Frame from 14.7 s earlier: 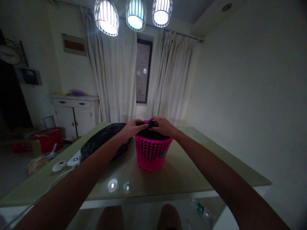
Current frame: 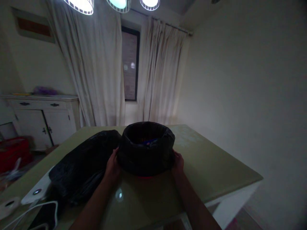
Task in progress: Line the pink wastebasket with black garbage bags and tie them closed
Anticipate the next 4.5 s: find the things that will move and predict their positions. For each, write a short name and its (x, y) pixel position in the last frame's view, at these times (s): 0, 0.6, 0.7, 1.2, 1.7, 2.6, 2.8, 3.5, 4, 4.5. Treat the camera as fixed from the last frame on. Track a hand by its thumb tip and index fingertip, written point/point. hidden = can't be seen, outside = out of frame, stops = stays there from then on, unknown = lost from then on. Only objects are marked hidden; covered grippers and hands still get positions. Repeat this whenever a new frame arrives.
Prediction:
black garbage bag: (146, 150) (149, 149) (150, 146) (148, 150) (145, 151) (152, 143) (153, 140) (156, 147) (152, 152) (154, 154)
left hand: (117, 152)/(120, 148) (128, 160)/(127, 159) (127, 161)/(127, 164) (123, 163)/(125, 164) (127, 162)/(119, 155) unknown
right hand: (175, 152)/(171, 148) (179, 144)/(181, 135) (181, 142)/(182, 134) (174, 141)/(171, 133) (152, 144)/(148, 137) (199, 100)/(198, 100) (208, 114)/(212, 111) (139, 128)/(141, 131) (173, 132)/(182, 135) (178, 126)/(175, 125)

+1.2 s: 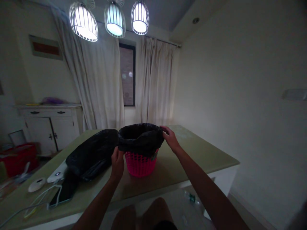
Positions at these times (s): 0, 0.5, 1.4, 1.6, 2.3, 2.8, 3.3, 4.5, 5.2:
black garbage bag: (141, 139) (138, 139) (141, 131) (142, 128) (146, 136) (143, 140) stops
left hand: (122, 146)/(123, 151) (124, 146)/(119, 144) unknown
right hand: (159, 131)/(158, 127) (143, 135)/(141, 130) (170, 100)/(171, 100) (180, 110)/(184, 107) (133, 122)/(135, 125) (161, 127)/(168, 129) (162, 120)/(161, 120) (136, 131)/(134, 129) (142, 123)/(143, 127)

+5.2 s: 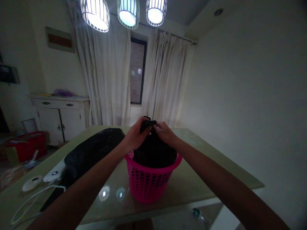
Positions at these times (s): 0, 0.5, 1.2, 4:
black garbage bag: (153, 149) (153, 150) (151, 150) (184, 143)
left hand: (152, 128)/(150, 125) (150, 125)/(148, 123) (150, 122)/(148, 123) unknown
right hand: (151, 127)/(150, 132) (151, 137)/(148, 133) unknown

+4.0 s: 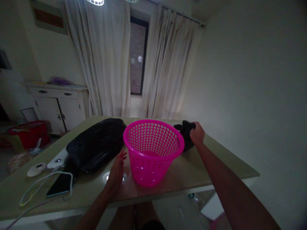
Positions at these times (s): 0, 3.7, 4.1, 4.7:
black garbage bag: (186, 134) (195, 143) stops
black garbage bag: (96, 145) (150, 139) (145, 140) (144, 139)
right hand: (193, 129)/(191, 122) (177, 136)/(175, 134) (170, 140)/(168, 137) (168, 133)/(167, 134)

